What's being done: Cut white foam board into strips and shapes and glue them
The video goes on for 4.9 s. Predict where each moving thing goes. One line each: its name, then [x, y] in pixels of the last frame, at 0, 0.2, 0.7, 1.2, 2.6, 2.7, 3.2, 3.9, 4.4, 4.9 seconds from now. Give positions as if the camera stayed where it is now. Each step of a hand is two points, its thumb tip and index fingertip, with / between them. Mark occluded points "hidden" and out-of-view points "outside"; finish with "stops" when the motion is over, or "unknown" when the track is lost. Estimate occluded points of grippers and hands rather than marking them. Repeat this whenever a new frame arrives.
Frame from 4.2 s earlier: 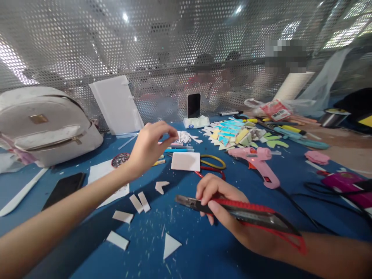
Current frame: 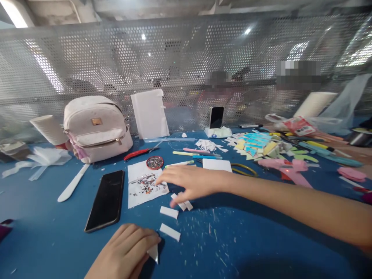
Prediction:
white foam triangle: hidden [161, 240] [165, 217] [192, 237] [187, 249] [187, 249] [183, 250] [182, 218] [176, 205] [182, 199]
white foam strip: [170, 232] [172, 229] [173, 227] [201, 254] [199, 247] stops
white foam strip: [169, 212] [169, 212] [174, 209] [200, 231] [206, 240] stops
white foam strip: [180, 203] [179, 202] [179, 206] [208, 231] [214, 240] stops
white foam strip: [188, 204] [186, 202] [185, 205] [216, 231] [220, 237] stops
white V-shaped foam piece: [199, 190] [199, 190] [199, 190] [199, 190] [199, 191] [199, 191] [224, 220] stops
pink hot glue gun: [285, 167] [285, 167] [285, 167] [285, 167] [285, 167] [285, 167] [285, 167] [285, 167] [297, 168] [266, 168]
right hand: [169, 203]/[157, 186] [192, 224]/[175, 197] [184, 225]/[169, 201] [214, 256]/[196, 221] [202, 200]/[199, 190] [202, 199]/[199, 191] [241, 235]/[225, 217] [310, 188]/[307, 181] [295, 179]/[297, 181] [269, 183]/[275, 194]

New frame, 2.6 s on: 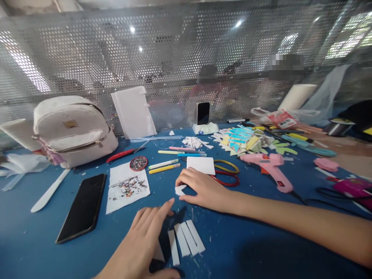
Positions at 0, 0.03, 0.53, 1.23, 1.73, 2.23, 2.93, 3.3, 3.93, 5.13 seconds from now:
white foam triangle: [158, 253] [158, 253] [156, 252] [153, 220] [147, 208] [153, 202] [151, 194] [152, 199] [151, 199] [157, 198]
white V-shaped foam piece: [180, 189] [180, 189] [200, 219] stops
pink hot glue gun: [268, 164] [268, 164] [268, 164] [268, 164] [274, 161] [238, 165] [206, 171] [205, 183] [204, 186] [201, 206]
left hand: [176, 271]/[173, 201] [173, 271]/[171, 201] [150, 248]/[157, 241] [156, 219]/[149, 219] [151, 206]/[143, 205] [154, 200]/[152, 200] [154, 198]/[148, 201] [154, 199]/[148, 194] [150, 197]/[149, 192] [158, 202]/[156, 201]
right hand: [181, 199]/[178, 189] [181, 197]/[179, 190] [213, 233]/[200, 215] [285, 181]/[284, 173] [271, 173]/[275, 174] [239, 180]/[248, 190] [208, 185]/[206, 186] [207, 196]/[202, 195] [206, 198]/[200, 195] [204, 214]/[206, 218]

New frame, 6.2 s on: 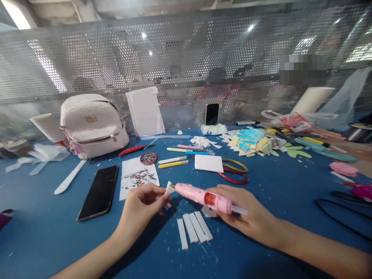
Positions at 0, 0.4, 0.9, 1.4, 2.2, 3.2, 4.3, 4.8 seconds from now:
white foam triangle: [169, 188] [169, 189] [169, 188] [164, 182] [169, 188] [164, 181] [166, 192] [167, 192]
pink hot glue gun: [209, 199] [209, 200] [209, 204] [213, 203] [210, 205] [218, 190] [212, 198] [218, 191]
left hand: [171, 194]/[167, 195] [172, 195]/[168, 196] [172, 192]/[167, 194] [165, 183]/[160, 187] [171, 194]/[168, 197] [159, 184]/[160, 186] [153, 199]/[163, 193] [152, 199]/[164, 193]
right hand: [215, 206]/[207, 202] [213, 209]/[203, 200] [217, 214]/[203, 201] [220, 215]/[206, 199] [217, 218]/[202, 200] [217, 200]/[223, 212] [213, 211]/[219, 219] [217, 205]/[223, 217]

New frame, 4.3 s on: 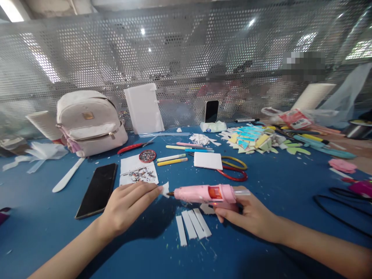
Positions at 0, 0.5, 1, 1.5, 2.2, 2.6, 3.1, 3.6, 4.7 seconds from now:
pink hot glue gun: [211, 195] [218, 188] [217, 181] [213, 173] [210, 184] [208, 186] stops
left hand: [151, 197]/[162, 191] [150, 197]/[162, 191] [158, 186]/[163, 187] [161, 182]/[157, 185] [151, 200]/[159, 199] [153, 199]/[159, 198] [154, 202]/[162, 200] [155, 204]/[164, 201] [156, 206]/[163, 203]
right hand: [212, 208]/[218, 215] [216, 202]/[222, 214] [215, 195]/[219, 207] [214, 185]/[221, 200] [214, 196]/[209, 201] [212, 199]/[207, 205] [210, 199]/[210, 210] [209, 201]/[221, 217] [209, 198]/[219, 213]

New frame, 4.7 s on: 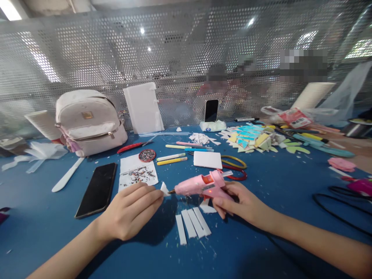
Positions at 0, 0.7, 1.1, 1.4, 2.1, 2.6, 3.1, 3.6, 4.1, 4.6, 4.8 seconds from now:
pink hot glue gun: [206, 184] [207, 185] [207, 185] [207, 185] [207, 187] [208, 185] [214, 176] [212, 179] [211, 176] [211, 181] [212, 183]
left hand: [156, 206]/[162, 202] [156, 205]/[163, 202] [156, 206]/[163, 201] [156, 206]/[163, 202] [156, 202]/[162, 199] [154, 200]/[162, 198] [154, 183]/[156, 184] [160, 187]/[158, 187] [162, 189]/[160, 189] [155, 189]/[161, 193] [152, 193]/[161, 197]
right hand: [209, 197]/[219, 212] [209, 197]/[218, 212] [210, 197]/[219, 213] [208, 197]/[220, 212] [209, 200]/[218, 211] [209, 198]/[217, 210] [215, 188]/[224, 205] [215, 192]/[220, 205] [214, 187]/[213, 194] [215, 193]/[220, 208] [216, 196]/[221, 210]

